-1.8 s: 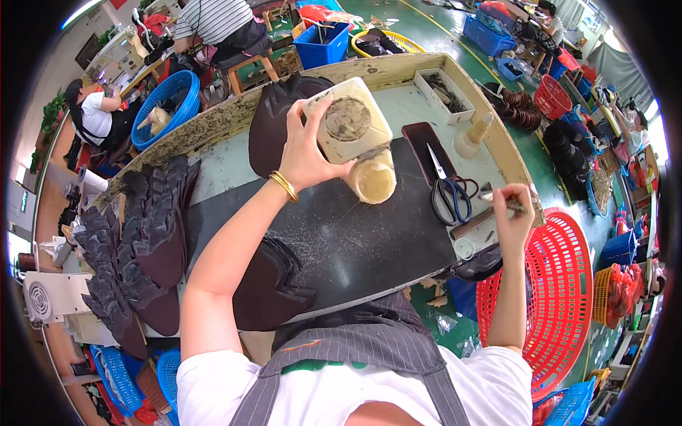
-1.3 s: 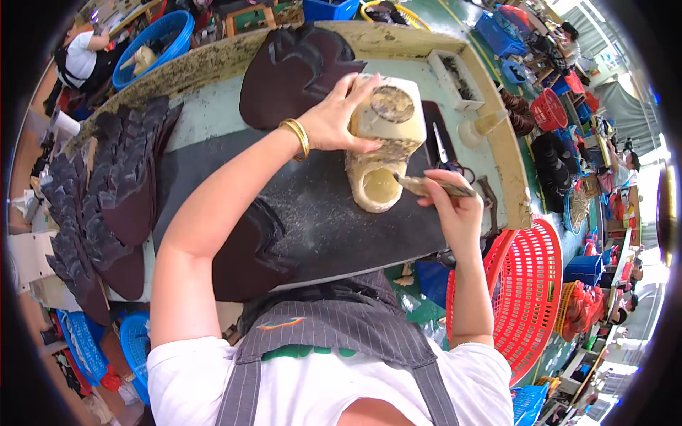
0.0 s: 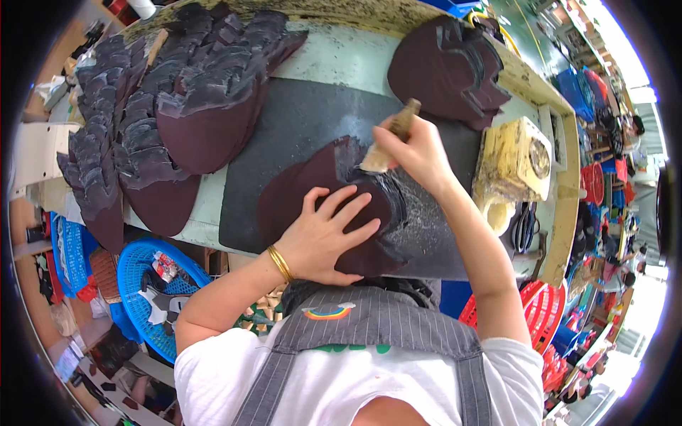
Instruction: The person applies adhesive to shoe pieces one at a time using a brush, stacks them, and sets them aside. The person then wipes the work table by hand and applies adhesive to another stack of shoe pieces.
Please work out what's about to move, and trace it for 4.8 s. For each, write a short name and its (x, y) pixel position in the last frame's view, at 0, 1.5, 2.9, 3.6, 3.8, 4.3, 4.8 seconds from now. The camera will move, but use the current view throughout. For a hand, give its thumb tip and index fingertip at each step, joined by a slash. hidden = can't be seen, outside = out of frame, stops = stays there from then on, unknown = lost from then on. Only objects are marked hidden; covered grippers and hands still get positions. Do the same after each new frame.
glue brush: (391, 135) (386, 162) (444, 276) (524, 230) (515, 212) (420, 157) (420, 191)
maroon shoe piece: (336, 208) (336, 208) (338, 205) (210, 143) stops
left hand: (356, 273)/(376, 222) (349, 275)/(355, 249) (333, 239)/(340, 215) (338, 260)/(348, 205) (348, 276)/(371, 218) (360, 278)/(380, 219) (356, 275)/(372, 235)
right hand: (380, 132)/(386, 138) (368, 179)/(377, 179) (404, 264)/(408, 251) (524, 221)/(522, 218) (519, 202)/(514, 205) (404, 149)/(409, 152) (403, 187)/(408, 185)

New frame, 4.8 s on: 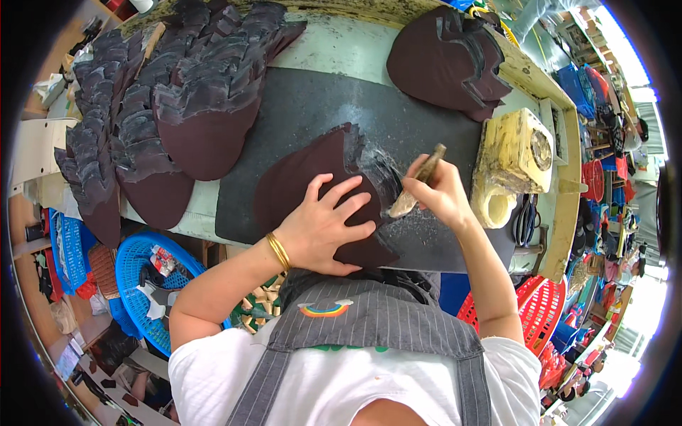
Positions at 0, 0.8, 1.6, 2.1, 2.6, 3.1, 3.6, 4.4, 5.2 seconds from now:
glue brush: (419, 181) (370, 149) (404, 241) (366, 170) (373, 270) (463, 265) (521, 206) (412, 136) (409, 156)
maroon shoe piece: (325, 192) (325, 192) (325, 192) (325, 192) (344, 209) (183, 132) (199, 152) stops
left hand: (354, 267)/(370, 226) (354, 267)/(357, 233) (353, 262)/(343, 235) (359, 270)/(350, 239) (326, 220)/(337, 201) (213, 175)/(193, 140) (332, 254)/(346, 216) (351, 261)/(372, 205) (338, 259)/(355, 231)
right hand: (402, 176)/(407, 174) (354, 145)/(363, 143) (398, 242)/(404, 239) (356, 167)/(359, 159) (377, 268)/(374, 251) (449, 248)/(458, 248) (525, 194)/(522, 200) (397, 126)/(402, 131) (392, 163)/(394, 162)

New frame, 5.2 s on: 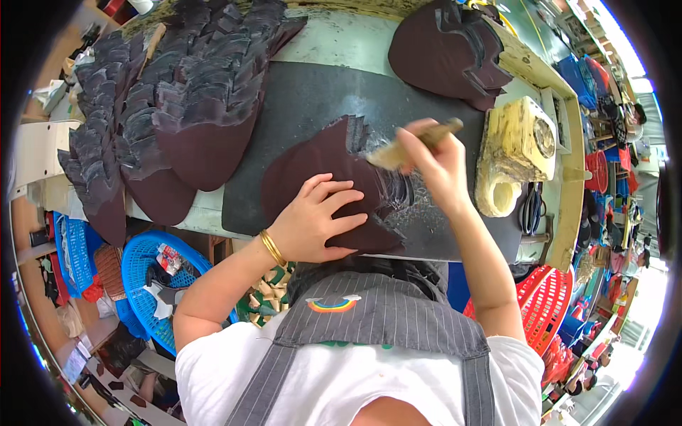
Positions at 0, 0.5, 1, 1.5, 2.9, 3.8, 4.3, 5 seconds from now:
glue brush: (413, 144) (391, 159) (432, 158) (365, 103) (502, 194) (436, 176) (383, 137) (415, 222)
left hand: (346, 249)/(363, 220) (349, 250)/(354, 227) (351, 248)/(349, 224) (346, 245)/(350, 224) (336, 232)/(364, 199) (347, 250)/(372, 211) (350, 249)/(364, 221) (352, 246)/(351, 221)
right hand: (397, 151)/(399, 151) (371, 172)/(375, 171) (412, 160)/(413, 157) (357, 105)/(364, 98) (511, 176)/(505, 169) (424, 174)/(424, 177) (368, 131)/(374, 137) (409, 214)/(412, 213)

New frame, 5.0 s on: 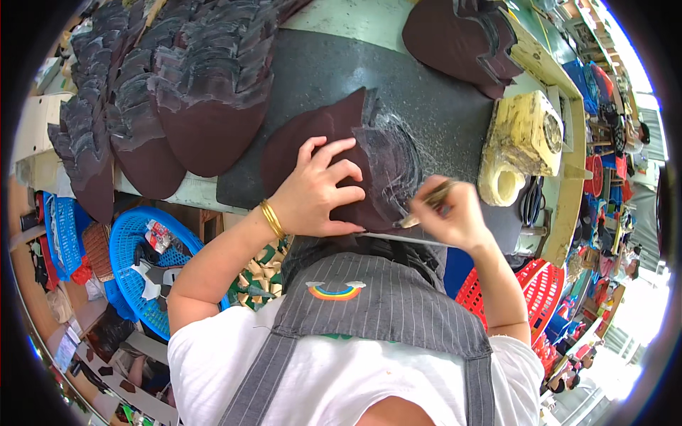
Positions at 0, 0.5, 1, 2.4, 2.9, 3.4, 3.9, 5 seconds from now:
glue brush: (424, 206) (384, 110) (372, 240) (411, 213) (431, 212) (541, 217) (535, 203) (502, 195)
maroon shoe piece: (336, 160) (336, 160) (340, 164) (157, 161) (218, 142) stops
maroon shoe piece: hidden hidden hidden (339, 196) (317, 169) (341, 165) (363, 152) (315, 181)
left hand: (355, 227)/(356, 201) (360, 232)/(360, 199) (325, 155)/(336, 146) (174, 213)/(148, 187) (320, 233)/(336, 191) (338, 236)/(357, 194) (335, 177)/(374, 152) (315, 227)/(330, 199)
right hand: (419, 197)/(421, 196) (375, 107)/(379, 101) (368, 247)/(376, 229) (390, 204)/(390, 198) (417, 203)/(414, 192) (542, 210)/(542, 205) (542, 191)/(536, 192) (516, 179)/(511, 173)

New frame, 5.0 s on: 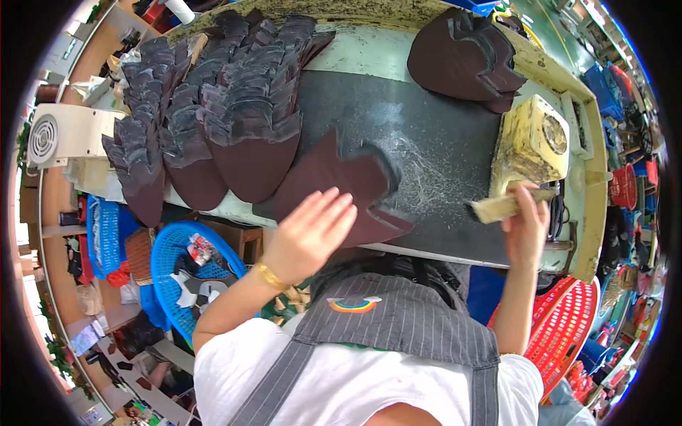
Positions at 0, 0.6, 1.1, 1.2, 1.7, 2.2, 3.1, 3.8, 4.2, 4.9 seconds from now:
glue brush: (509, 204) (408, 141) (420, 188) (424, 178) (379, 156) (383, 197) (357, 149) (367, 146) (357, 116) (396, 256)
maroon shoe piece: (336, 192) (336, 192) (336, 192) (336, 192) (336, 192) (336, 192) (336, 192) (336, 192) (336, 192) (322, 201)
left hand: (333, 236)/(346, 212) (369, 259)/(374, 207) (365, 258)/(371, 226) (364, 255)/(370, 223) (363, 262)/(372, 234) (362, 261)/(362, 239) (364, 261)/(356, 234) (354, 249)/(356, 226) (355, 258)/(357, 229) (297, 242)/(309, 210)
right hand: (521, 187)/(517, 182) (390, 132)/(397, 138) (407, 179)/(409, 181) (405, 181)/(409, 182) (361, 153)/(368, 154) (370, 193)/(377, 195) (344, 148)/(348, 142) (365, 150)/(363, 141) (351, 120)/(357, 114) (390, 263)/(390, 248)

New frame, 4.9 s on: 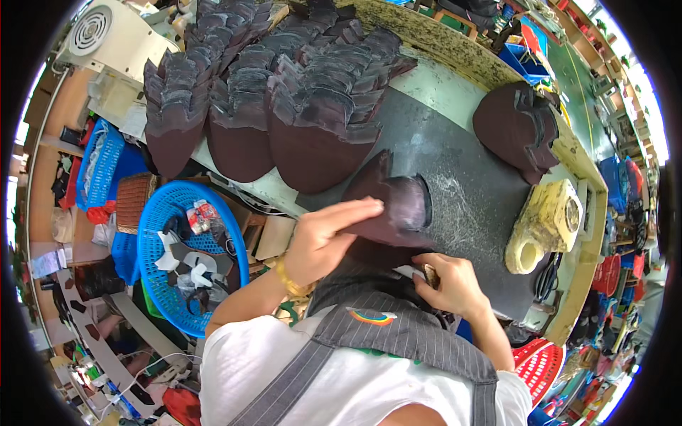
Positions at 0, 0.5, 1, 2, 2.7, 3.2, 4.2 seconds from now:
glue brush: (425, 274) (386, 296) (373, 254) (531, 245) (452, 192) (432, 180) (465, 188)
maroon shoe piece: (384, 204) (341, 164) (261, 110) (291, 136) stops
maroon shoe piece: (378, 253) (345, 212) (334, 181) (384, 207) (380, 211) stops
left hand: (347, 237)/(375, 209) (305, 192)/(332, 156) (241, 165)/(249, 125) (375, 246)/(392, 234) (372, 270)/(401, 238) (369, 276)/(396, 239) (372, 213)/(375, 189)
right hand: (419, 278)/(421, 265) (385, 286)/(383, 253) (380, 262)/(382, 230) (538, 227)/(531, 223) (442, 189)/(444, 192) (427, 176)/(427, 181) (446, 189)/(449, 186)

